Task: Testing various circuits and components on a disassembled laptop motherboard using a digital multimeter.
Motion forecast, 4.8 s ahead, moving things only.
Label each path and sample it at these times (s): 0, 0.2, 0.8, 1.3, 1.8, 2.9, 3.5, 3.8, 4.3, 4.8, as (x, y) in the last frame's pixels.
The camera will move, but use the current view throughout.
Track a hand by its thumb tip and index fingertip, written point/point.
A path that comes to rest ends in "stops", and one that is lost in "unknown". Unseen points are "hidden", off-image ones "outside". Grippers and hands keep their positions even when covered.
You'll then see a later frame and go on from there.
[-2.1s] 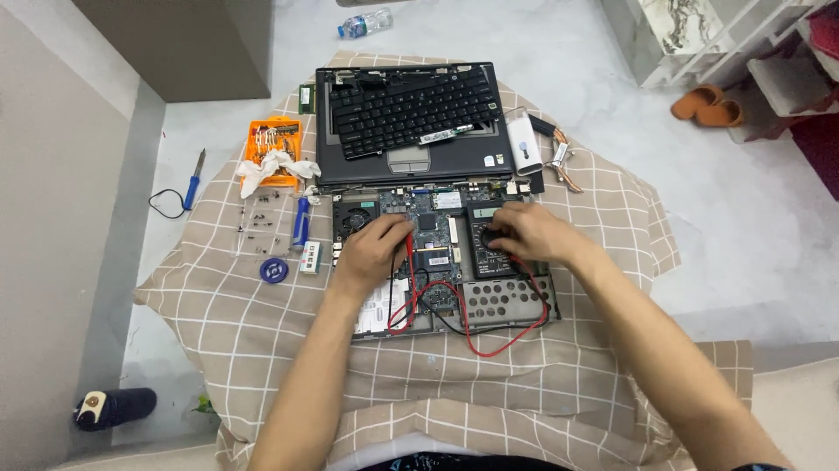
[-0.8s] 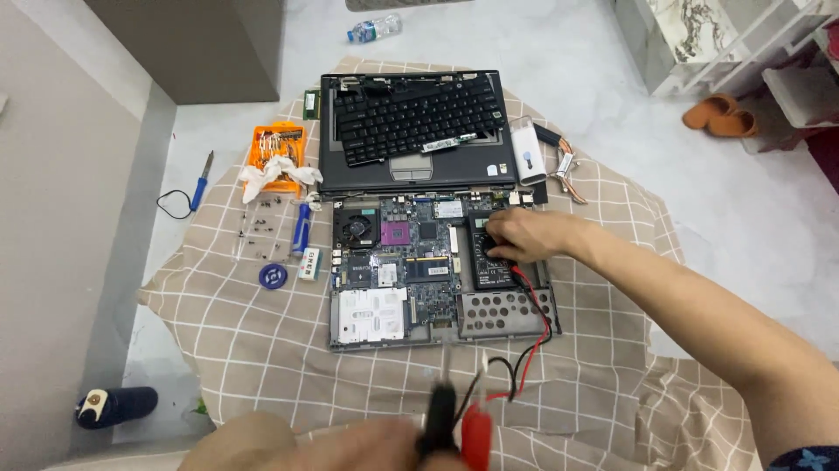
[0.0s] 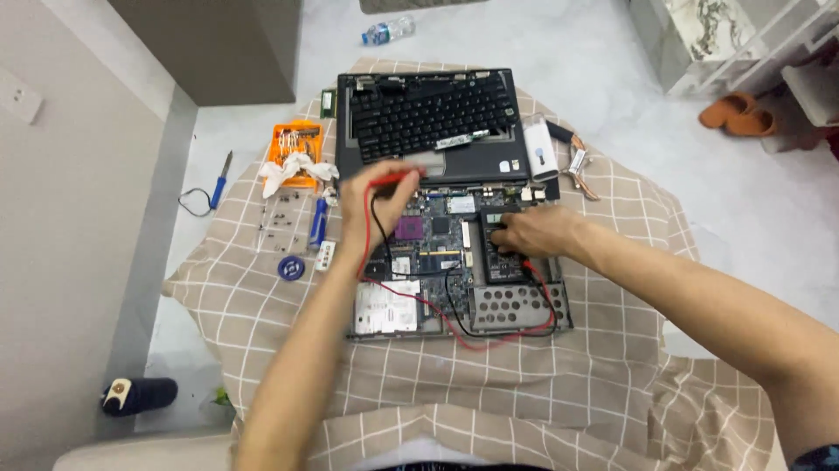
red multimeter probe: (397, 177) (406, 195) (409, 202) (410, 201) (415, 215) (442, 231) stops
black multimeter probe: (389, 187) (399, 201) (401, 208) (402, 208) (402, 210) (397, 196) (403, 198) stops
left hand: (423, 177)/(420, 170) (422, 196)/(421, 190) (423, 200)/(423, 197) (426, 208)/(420, 195) (426, 214)/(431, 205) (411, 194)/(405, 194) (417, 198)/(410, 197) stops
right hand: (503, 257)/(507, 247) (507, 251)/(506, 250) (470, 225)/(476, 217) (428, 211)/(426, 204) (424, 215)/(424, 209) (436, 234)/(441, 235) stops

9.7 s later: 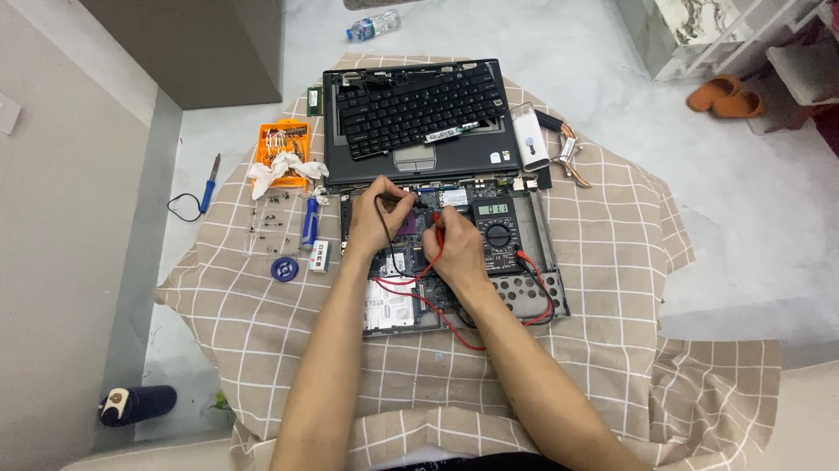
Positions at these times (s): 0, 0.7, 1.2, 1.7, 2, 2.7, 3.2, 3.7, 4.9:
red multimeter probe: (438, 226) (417, 247) (436, 242) (434, 242) (436, 240) (435, 223) (441, 221) stops
black multimeter probe: (396, 199) (377, 185) (373, 218) (386, 237) (391, 237) stops
left hand: (411, 197)/(404, 197) (383, 175)/(385, 179) (395, 218)/(387, 213) (399, 239)/(404, 229) (404, 243)/(406, 236) (404, 242)/(404, 231) (404, 234)/(398, 228) (409, 240)/(401, 233) (411, 239)/(402, 233)
right hand: (434, 229)/(439, 232) (415, 249)/(421, 257) (429, 240)/(437, 243) (425, 239)/(435, 244) (425, 239)/(435, 243) (423, 222)/(420, 219) (430, 220)/(440, 218) stops

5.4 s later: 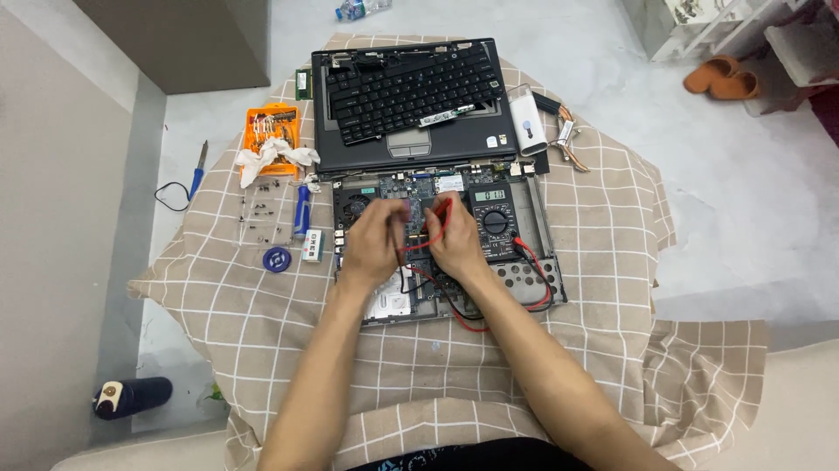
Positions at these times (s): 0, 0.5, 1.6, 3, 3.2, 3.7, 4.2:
black multimeter probe: (392, 225) (431, 231) (412, 217) (399, 210) stops
left hand: (406, 214)/(411, 209) (454, 208)/(456, 206) (444, 196)/(444, 192) (410, 218)/(408, 208) stops

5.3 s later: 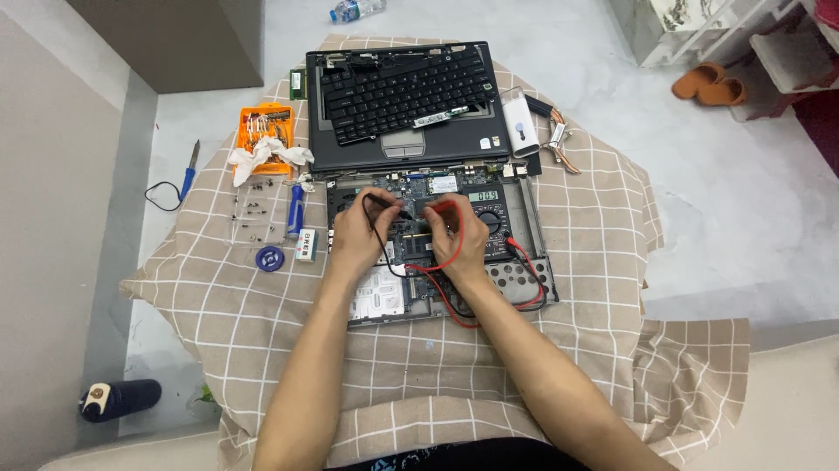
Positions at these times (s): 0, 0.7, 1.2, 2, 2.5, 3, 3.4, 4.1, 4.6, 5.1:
black multimeter probe: (387, 204) (392, 209) (396, 213) (396, 214) (395, 213) (393, 213) (394, 212) (394, 213) (395, 213) (402, 220)
left hand: (399, 207)/(396, 201) (404, 212)/(401, 207) (406, 219)/(407, 212) (405, 218)/(406, 213) (403, 216)/(404, 211) (400, 216)/(401, 211) (401, 216)/(402, 211) (402, 217)/(403, 211) (400, 217)/(401, 212) (410, 221)/(415, 210)

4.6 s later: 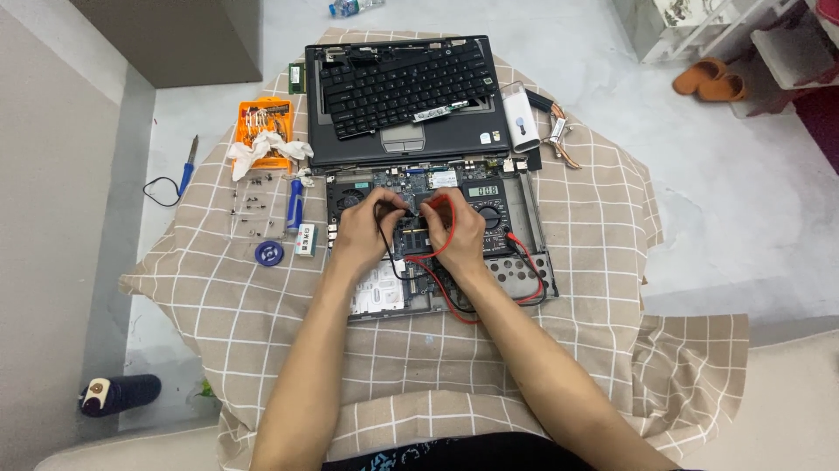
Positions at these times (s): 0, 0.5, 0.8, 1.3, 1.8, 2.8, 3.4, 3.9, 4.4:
red multimeter probe: (434, 201) (430, 208) (430, 208) (415, 203) (417, 202) (414, 203) (412, 201) (411, 194) (427, 184)
black multimeter probe: (395, 208) (402, 215) (410, 219) (401, 208) (402, 207) (399, 207) (397, 204) (393, 200) (383, 201)
left hand: (399, 212)/(401, 207) (410, 216)/(415, 204) (421, 221)/(428, 202) (415, 210)/(418, 198) (416, 206)/(420, 195) (415, 208)/(418, 198) (414, 203)/(416, 193) (408, 201)/(409, 187) (403, 202)/(398, 191)
right hand: (425, 204)/(431, 200) (416, 208)/(419, 206) (419, 212)/(420, 211) (482, 215)/(486, 203) (495, 219)/(500, 215) (497, 222)/(507, 228) (443, 216)/(450, 194) (420, 202)/(412, 183) (426, 196)/(423, 144)

